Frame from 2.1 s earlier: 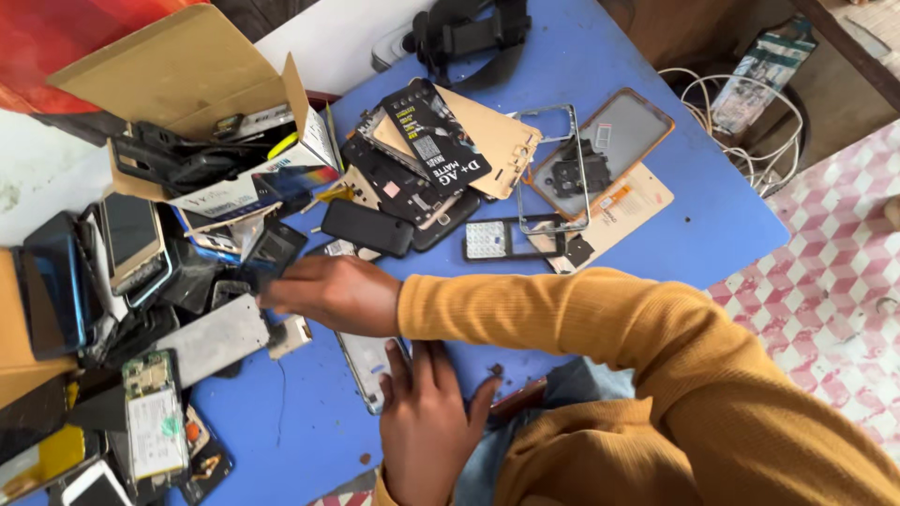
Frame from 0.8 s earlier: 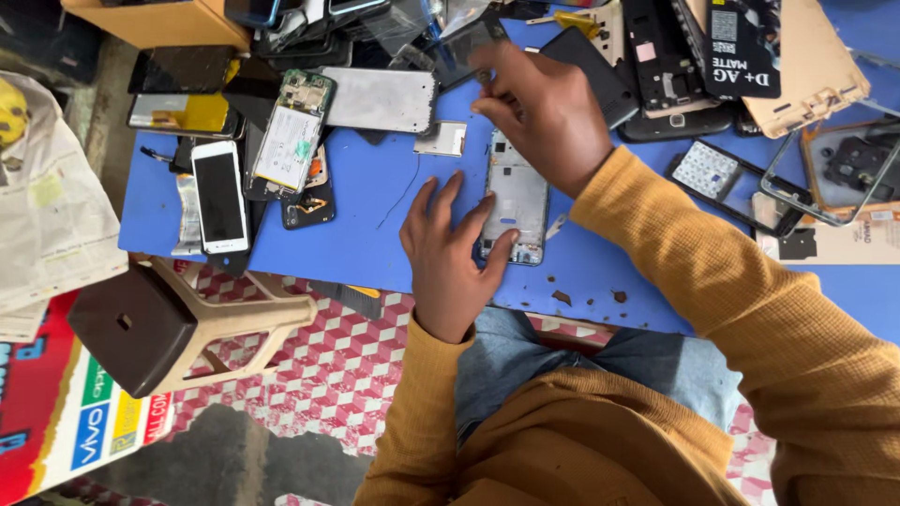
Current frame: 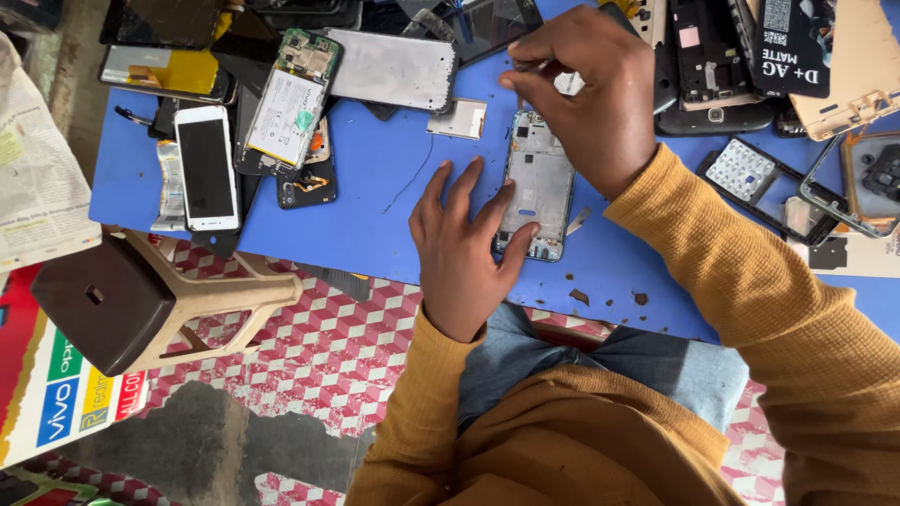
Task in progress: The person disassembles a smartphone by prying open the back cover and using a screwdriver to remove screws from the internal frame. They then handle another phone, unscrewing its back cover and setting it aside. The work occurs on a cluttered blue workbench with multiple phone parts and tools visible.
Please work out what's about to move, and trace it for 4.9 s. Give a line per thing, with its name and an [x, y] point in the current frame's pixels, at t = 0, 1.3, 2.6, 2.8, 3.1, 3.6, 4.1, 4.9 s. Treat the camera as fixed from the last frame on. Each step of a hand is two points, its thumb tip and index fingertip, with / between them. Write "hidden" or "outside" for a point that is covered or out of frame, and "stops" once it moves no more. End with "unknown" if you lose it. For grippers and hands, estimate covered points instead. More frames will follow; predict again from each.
small copper-colored screwdriver: [517, 77] [522, 80] [514, 84] [518, 80] [567, 58] [687, 221] [686, 203] [685, 175]
right hand: [507, 76]/[521, 57] [552, 60]/[520, 38] [498, 107]/[528, 93] [500, 102]/[524, 92] [561, 56]/[579, 55] [680, 209]/[713, 152] [619, 205]/[598, 195] [602, 229]/[605, 215]

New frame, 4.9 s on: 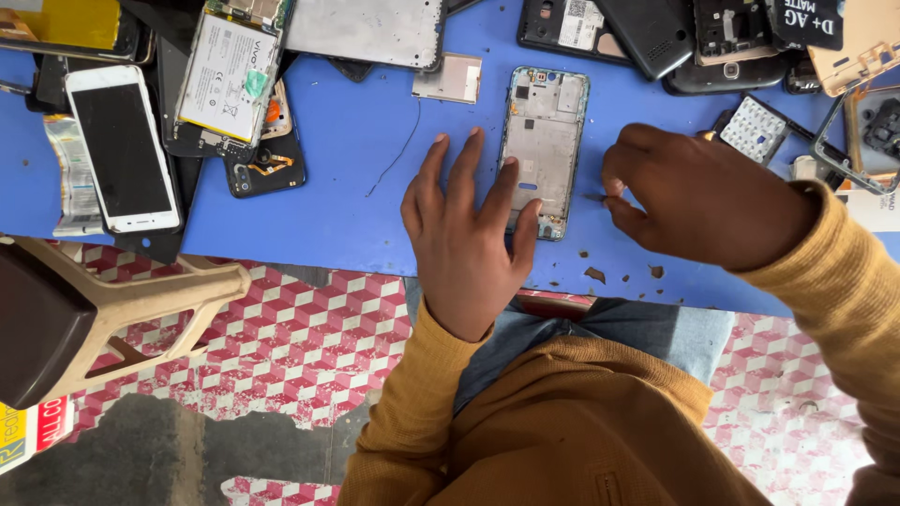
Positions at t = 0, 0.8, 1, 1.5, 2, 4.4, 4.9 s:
silver smartphone frame with blue edges: [543, 152] [527, 146] [525, 146] [529, 149] stops
small metal blade: [602, 197] [520, 84] [516, 89] stops
right hand: [615, 206]/[618, 190] [532, 83]/[530, 76] [531, 89]/[533, 86] [534, 97]/[529, 89] stops

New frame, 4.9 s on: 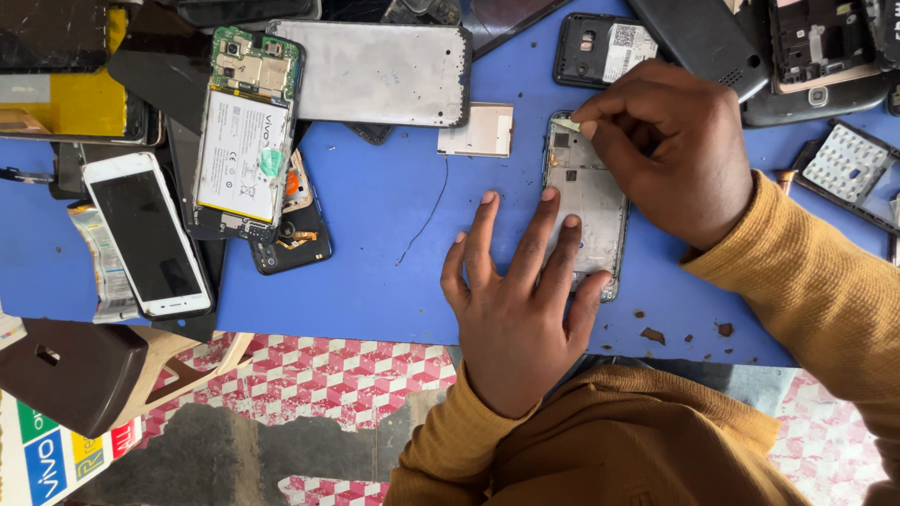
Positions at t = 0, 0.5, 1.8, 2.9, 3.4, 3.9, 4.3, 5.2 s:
silver smartphone frame with blue edges: [586, 204] [587, 207] [587, 206] [587, 251] [578, 247] [565, 250] [621, 367] [463, 450]
small metal blade: [567, 124] [571, 124] [567, 140] [602, 148] hidden hidden hidden hidden
left hand: [601, 272]/[568, 223] [603, 274]/[569, 225] [602, 274]/[571, 225] [481, 269]/[448, 229] [626, 309]/[508, 265] [574, 304]/[523, 273] [550, 392]/[557, 397] [489, 408]/[531, 423]
right hand: [593, 126]/[586, 120] [595, 125]/[588, 119] [596, 134]/[585, 129] [639, 140]/[610, 150] [704, 86]/[659, 98] [787, 32]/[742, 43] [782, 2]/[752, 13] outside/[687, 28]

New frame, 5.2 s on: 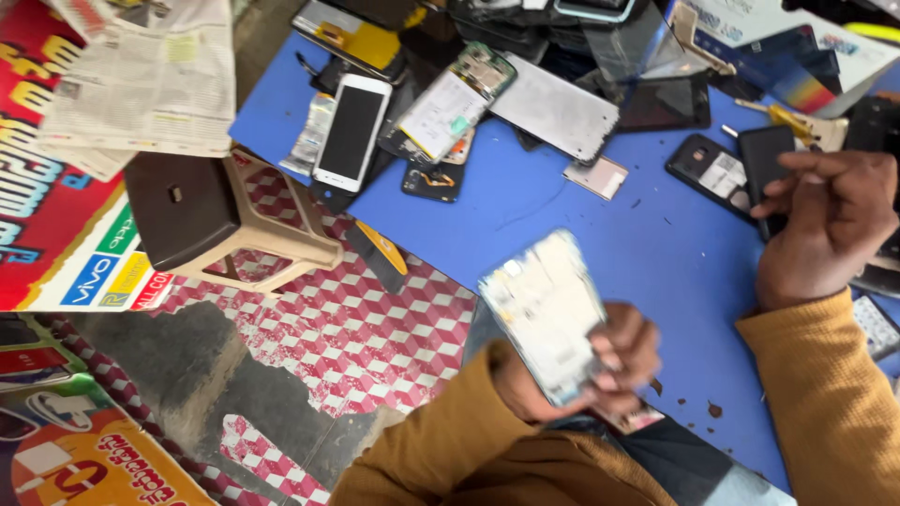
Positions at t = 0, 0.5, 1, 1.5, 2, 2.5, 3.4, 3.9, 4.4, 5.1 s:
silver smartphone frame with blue edges: [548, 316] [577, 369] [601, 227] [543, 104] [562, 85] [524, 103] stops
small copper-colored screwdriver: [836, 415] [836, 415] [836, 415] [836, 415] [836, 415] [836, 415] [836, 415] [836, 415] [784, 326] [770, 237]
small black phone with exposed back and white label: [716, 174] [716, 174] [716, 174] [716, 174] [716, 174] [716, 174] [623, 258] [639, 265] [639, 261] [649, 270]
left hand: [576, 304]/[583, 355] [566, 365]/[617, 399] [535, 260]/[547, 245] [516, 150]/[529, 120] [530, 120]/[537, 102] [674, 203]/[715, 146] [629, 255]/[638, 212] [644, 253]/[658, 205] [637, 252]/[652, 199] [633, 248]/[649, 199]
right hand: [818, 177]/[783, 181] [805, 176]/[784, 176] [801, 170]/[774, 173] [817, 167]/[791, 161] [774, 232]/[757, 235] outside/[899, 172] [832, 203]/[814, 196] [876, 210]/[845, 195] [770, 350]/[774, 314] [761, 248]/[817, 228]

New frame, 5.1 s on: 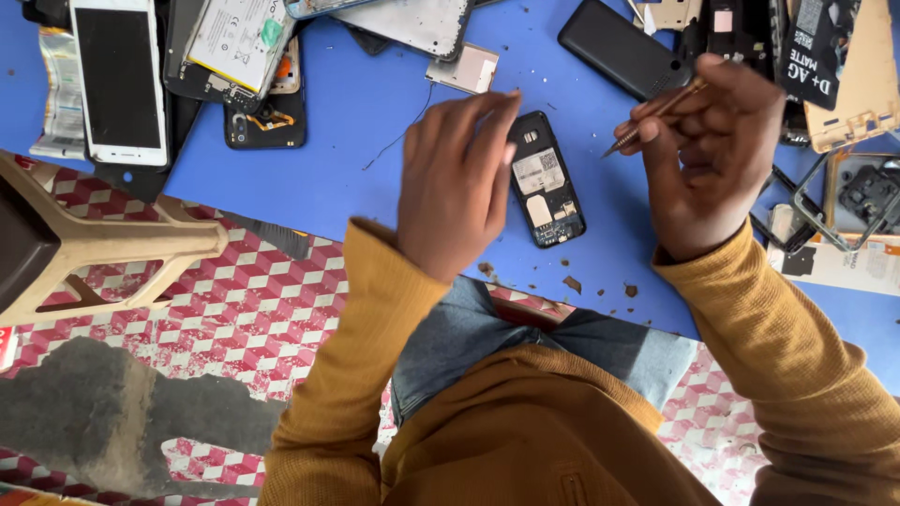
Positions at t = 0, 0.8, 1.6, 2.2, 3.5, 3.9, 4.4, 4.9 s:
small copper-colored screwdriver: [655, 115] [664, 121] [625, 133] [631, 144] [633, 132] [628, 135] stops
small black phone with exposed back and white label: [541, 179] [565, 168] stops
left hand: [517, 160]/[516, 96] [585, 252]/[535, 121] [583, 239]/[541, 126] [583, 237]/[537, 127] stops
right hand: [649, 117]/[703, 78] [653, 143]/[703, 99] [614, 160]/[657, 128] [607, 180]/[646, 163] [610, 169]/[646, 134] [611, 164]/[647, 130] [603, 172]/[631, 138] [615, 164]/[641, 142]

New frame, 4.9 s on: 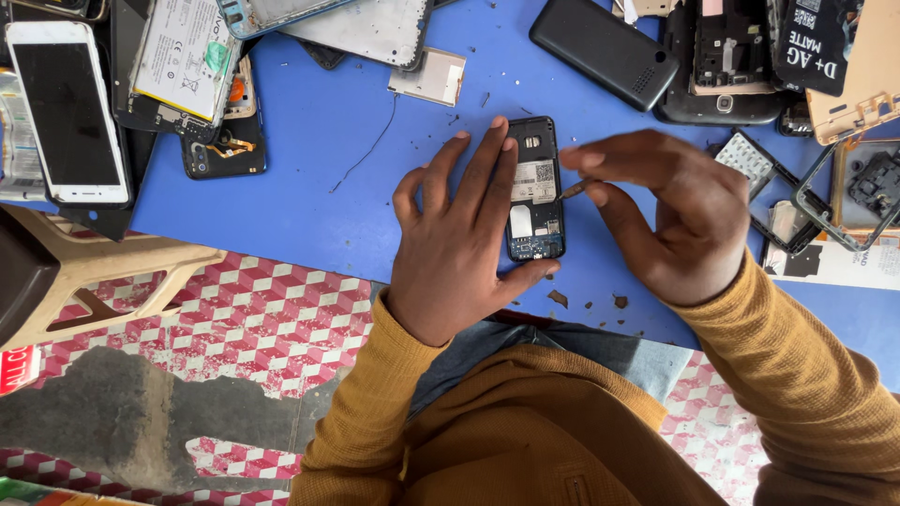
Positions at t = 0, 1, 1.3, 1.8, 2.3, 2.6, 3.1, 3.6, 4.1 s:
small copper-colored screwdriver: [581, 186] [594, 172] [599, 155] [625, 138] [598, 168] [592, 171] [594, 178] [608, 184] [602, 179]
right hand: [588, 187]/[612, 169] [595, 167]/[623, 118] [586, 163]/[597, 108] [632, 128]/[668, 89] [598, 164]/[627, 121] [590, 174]/[623, 130] [589, 189]/[633, 153] [602, 192]/[653, 158] [603, 199]/[647, 162]

